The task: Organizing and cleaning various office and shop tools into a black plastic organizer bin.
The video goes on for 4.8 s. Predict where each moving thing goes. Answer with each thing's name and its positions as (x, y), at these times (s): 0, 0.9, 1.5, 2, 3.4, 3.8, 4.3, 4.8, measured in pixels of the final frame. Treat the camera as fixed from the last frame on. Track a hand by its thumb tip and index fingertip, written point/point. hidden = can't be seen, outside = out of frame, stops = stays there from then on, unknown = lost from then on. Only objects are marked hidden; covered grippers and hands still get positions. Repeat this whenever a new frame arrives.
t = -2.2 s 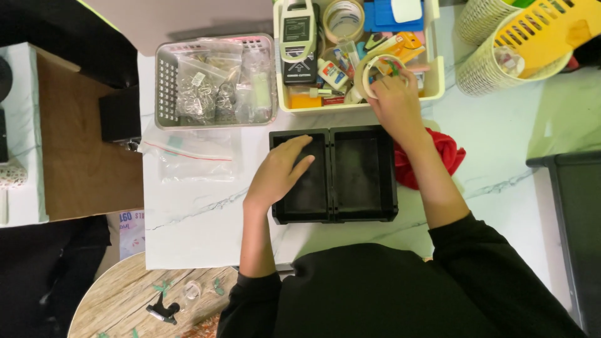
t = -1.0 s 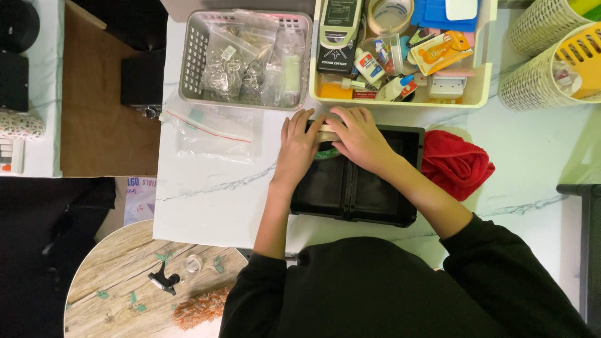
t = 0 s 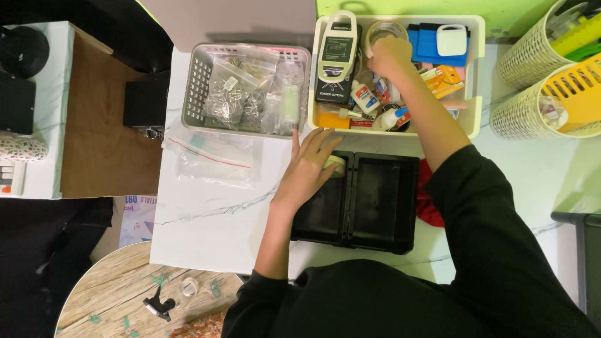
masking tape roll with printed core: (333, 165) (327, 160) (323, 157) (324, 154) (325, 161) (325, 161) (328, 172) (321, 168)
cream masking tape roll: (386, 36) (347, 129) (345, 152) (337, 173) (330, 179) (332, 181) (331, 191) (327, 192)
wide yellowish packing tape roll: (385, 43) (338, 162) (328, 181) (327, 190) (326, 197) (328, 199) (326, 210) (330, 213)
left hand: (336, 168)/(338, 138) (327, 177)/(310, 139) (314, 186)/(322, 160) (319, 192)/(324, 155) (311, 199)/(323, 172) (313, 198)/(323, 171) (310, 201)/(326, 169) (313, 213)/(317, 178)
right hand: (372, 63)/(381, 58) (363, 155)/(372, 151) (353, 172)/(351, 152) (348, 184)/(340, 169) (348, 179)/(313, 144) (339, 175)/(310, 144) (345, 175)/(331, 157) (326, 208)/(320, 165)

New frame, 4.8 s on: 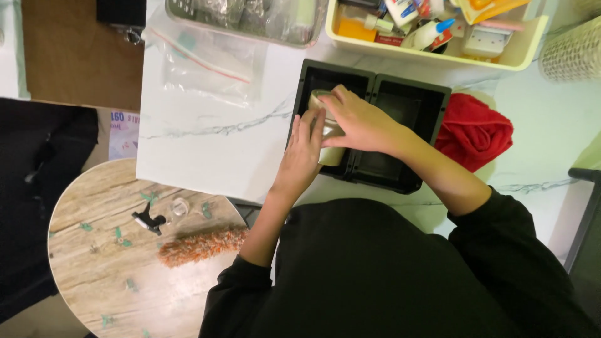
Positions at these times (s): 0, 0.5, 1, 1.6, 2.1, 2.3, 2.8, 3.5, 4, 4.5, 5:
masking tape roll with printed core: (324, 101) (320, 125) (325, 123) (329, 133) (325, 123) (327, 118) (327, 116) (341, 127) stops
cream masking tape roll: (329, 129) (328, 142) (329, 141) (331, 150) (326, 145) (324, 142) (325, 141) (333, 149) stops
wide yellowish packing tape roll: (330, 152) (328, 163) (327, 162) (328, 170) (323, 167) (324, 166) (322, 165) (330, 173) stops
red cloth: (474, 131) (474, 131) (474, 131) (474, 131) (474, 131) (474, 131) (474, 131) (474, 131) (474, 131) (490, 130) (597, 36)
left hand: (310, 152)/(319, 110) (328, 182)/(315, 125) (331, 174)/(319, 134) (333, 182)/(323, 150) (326, 182)/(321, 155) (327, 183)/(322, 149) (320, 177)/(319, 141) (359, 56)/(363, 22) outside/(356, 3) outside outside
right hand: (325, 147)/(323, 98) (321, 153)/(304, 111) (329, 150)/(304, 111) (339, 163)/(299, 122) (334, 163)/(294, 121) (331, 159)/(302, 108) (335, 155)/(302, 109) (376, 45)/(375, 5) outside/(379, 9) (456, 118)/(471, 96) (536, 54)/(588, 20)

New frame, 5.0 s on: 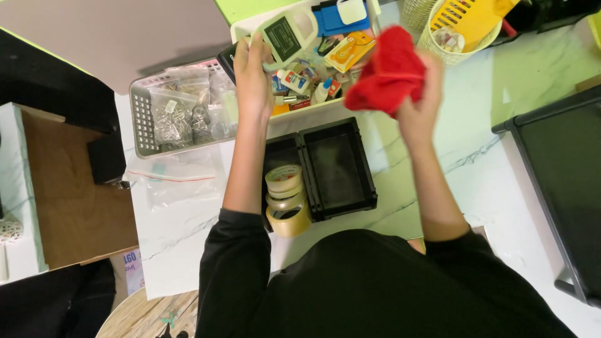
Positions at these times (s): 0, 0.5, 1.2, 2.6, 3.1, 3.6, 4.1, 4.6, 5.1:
black and white corner cutter: (277, 42) (291, 78) (322, 140) (397, 152) (419, 120) (382, 142) (367, 144) (364, 152) (375, 198)
red cloth: (387, 75) (337, 63) (352, 122) (437, 176) (422, 190) (435, 180) (426, 174) (415, 192) (416, 155)
left hand: (260, 38)/(262, 50) (290, 75)/(300, 79) (319, 106)/(305, 124) (357, 108)/(353, 132) (365, 155)/(365, 127) (361, 161)/(368, 145) (353, 165)/(359, 150) (344, 164)/(370, 154) (350, 191)/(374, 190)
right hand: (397, 81)/(411, 53) (349, 69)/(347, 43) (334, 110)/(323, 96) (430, 140)/(427, 129) (445, 157)/(434, 143) (395, 180)/(426, 143) (376, 194)/(411, 160) (411, 187)/(413, 164) (407, 165)/(399, 132)

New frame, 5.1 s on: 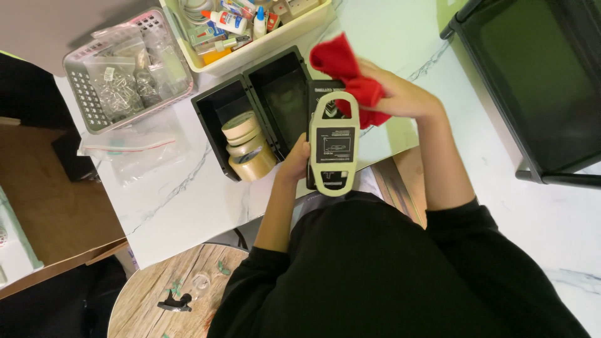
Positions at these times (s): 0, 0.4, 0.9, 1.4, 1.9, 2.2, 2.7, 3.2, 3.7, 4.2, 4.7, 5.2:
black and white corner cutter: (333, 141) (339, 161) (327, 128) (340, 105) (392, 131) (399, 146) (419, 140) (459, 85) (461, 63) (473, 65) (498, 59) (498, 59)
red cloth: (349, 80) (338, 105) (356, 87) (375, 107) stops
left hand: (306, 140)/(336, 135) (311, 150)/(322, 146) (301, 127)/(322, 130) (327, 108)/(350, 103) (396, 130)/(407, 127) (403, 153)/(408, 151) (425, 168)/(432, 149) (448, 118)/(456, 73) (443, 113)/(469, 74) (444, 112)/(461, 80) (334, 94)/(332, 64) (193, 64)/(191, 50)
right hand: (351, 95)/(335, 63) (331, 114)/(325, 94) (353, 98)/(358, 61) (348, 152)/(388, 105) (417, 159)/(444, 147) (421, 169)/(456, 159) (444, 159)/(490, 150) (474, 103)/(525, 85) (478, 82)/(517, 62) (461, 88)/(497, 58) (337, 84)/(332, 58) (203, 62)/(186, 42)

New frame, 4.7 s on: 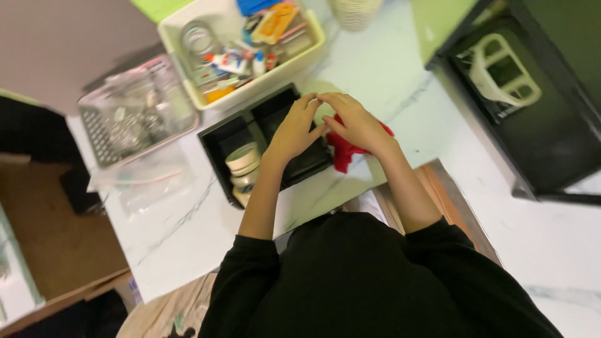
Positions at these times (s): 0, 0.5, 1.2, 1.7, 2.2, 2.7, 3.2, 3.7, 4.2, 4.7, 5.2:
stack of thin tape rolls: (199, 39) (199, 39) (160, 61) (154, 68) (116, 50) (142, 125) (179, 147) (178, 148) (177, 149) (172, 144) (173, 145)
left hand: (325, 128)/(321, 101) (195, 112)/(192, 100) (176, 89)/(170, 72) (181, 84)/(172, 74) (133, 51)/(132, 45) (149, 128)/(156, 119) (171, 154)/(182, 139) (169, 169)/(191, 151) (195, 173)/(167, 164) (214, 175)/(184, 161) (200, 180)/(173, 160)
right hand: (327, 120)/(320, 98) (204, 110)/(188, 93) (171, 63)/(179, 50) (155, 66)/(168, 64) (121, 39)/(113, 31) (160, 143)/(111, 98) (199, 162)/(148, 136) (206, 157)/(157, 140) (211, 156)/(158, 141) (200, 156)/(152, 139) (196, 160)/(152, 141)

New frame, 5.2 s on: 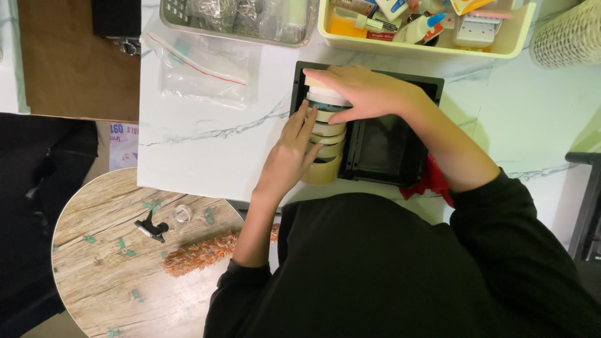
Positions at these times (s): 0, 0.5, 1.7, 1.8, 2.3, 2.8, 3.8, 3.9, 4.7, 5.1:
masking tape roll with printed core: (329, 128) (315, 129) (320, 121) (321, 117) (328, 118) (331, 117) stops
cream masking tape roll: (328, 140) (315, 148) (324, 137) (324, 134) (330, 134) (332, 132) (333, 127) stops
wide yellowish packing tape roll: (322, 166) (315, 168) (319, 158) (318, 157) (326, 154) stops
white glue bottle with orange cap: (392, 6) (392, 6) (392, 6) (392, 6) (392, 6) (392, 6) (392, 6) (392, 6) (379, 7) outside
left hand: (322, 146)/(314, 107) (309, 158)/(307, 139) (300, 147)/(314, 122) (301, 147)/(312, 123) (318, 154)/(325, 111) (348, 168)/(328, 103) (350, 127)/(329, 73) (351, 128)/(330, 73) (364, 26)/outside (370, 3)/outside
right hand: (332, 121)/(305, 67) (327, 160)/(318, 143) (323, 144)/(318, 114) (322, 142)/(321, 107) (341, 108)/(334, 84) (338, 113)/(328, 87) (348, 115)/(344, 76) (349, 117)/(342, 79) (397, 7)/outside outside

